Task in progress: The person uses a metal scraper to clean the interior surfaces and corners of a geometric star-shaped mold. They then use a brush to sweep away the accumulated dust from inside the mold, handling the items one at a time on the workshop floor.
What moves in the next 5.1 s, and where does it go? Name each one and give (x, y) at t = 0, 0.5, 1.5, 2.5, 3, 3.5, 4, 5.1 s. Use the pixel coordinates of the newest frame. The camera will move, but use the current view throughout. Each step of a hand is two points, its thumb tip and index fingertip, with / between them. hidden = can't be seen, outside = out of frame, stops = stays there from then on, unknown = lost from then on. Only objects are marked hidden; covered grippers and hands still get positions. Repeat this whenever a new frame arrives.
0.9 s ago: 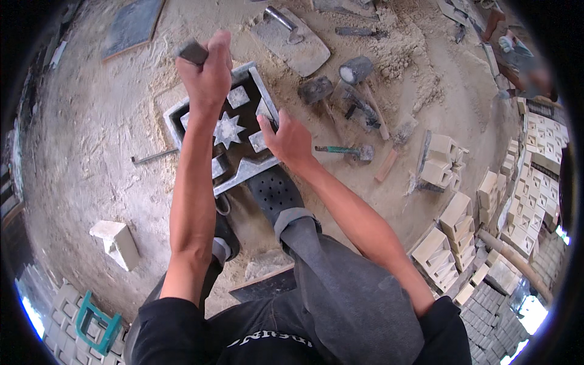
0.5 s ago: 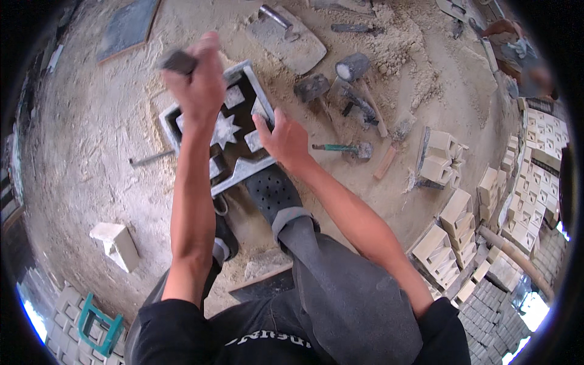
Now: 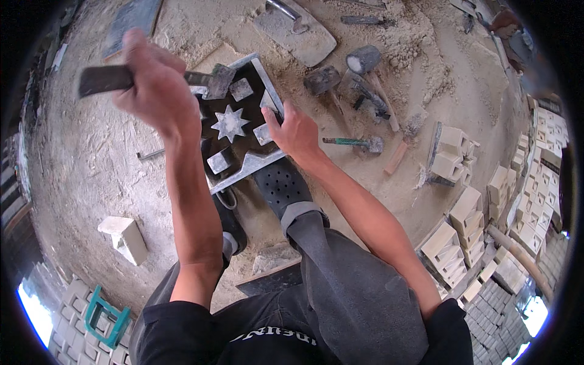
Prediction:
long flat metal scraper tool: (155, 80) (147, 111) (178, 65) (174, 69) (193, 43) (263, 33) (252, 39) (285, 80)
left hand: (137, 36)/(165, 67) (90, 84)/(135, 110) (183, 31)/(204, 65) (173, 34)/(194, 67) (197, 4)/(221, 46) (284, 60)/(258, 25) (205, 177)/(170, 122) (228, 193)/(192, 138)
right hand: (265, 111)/(285, 115) (265, 111)/(285, 114) (267, 111)/(286, 114) (267, 112)/(286, 113) (267, 111)/(286, 111) (237, 57)/(242, 45) (224, 33)/(240, 53) (257, 52)/(263, 71)

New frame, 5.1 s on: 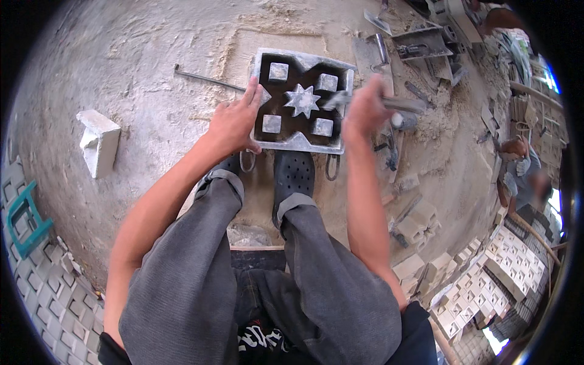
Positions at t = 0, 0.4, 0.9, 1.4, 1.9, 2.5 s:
long flat metal scraper tool: (374, 103) (373, 108) (388, 74) (373, 83) (331, 63) (332, 70)
right hand: (372, 73)/(363, 86) (375, 77)/(367, 97) (422, 39)/(399, 73) (406, 52)/(383, 76) (316, 40)/(326, 65) (325, 48)/(331, 71)

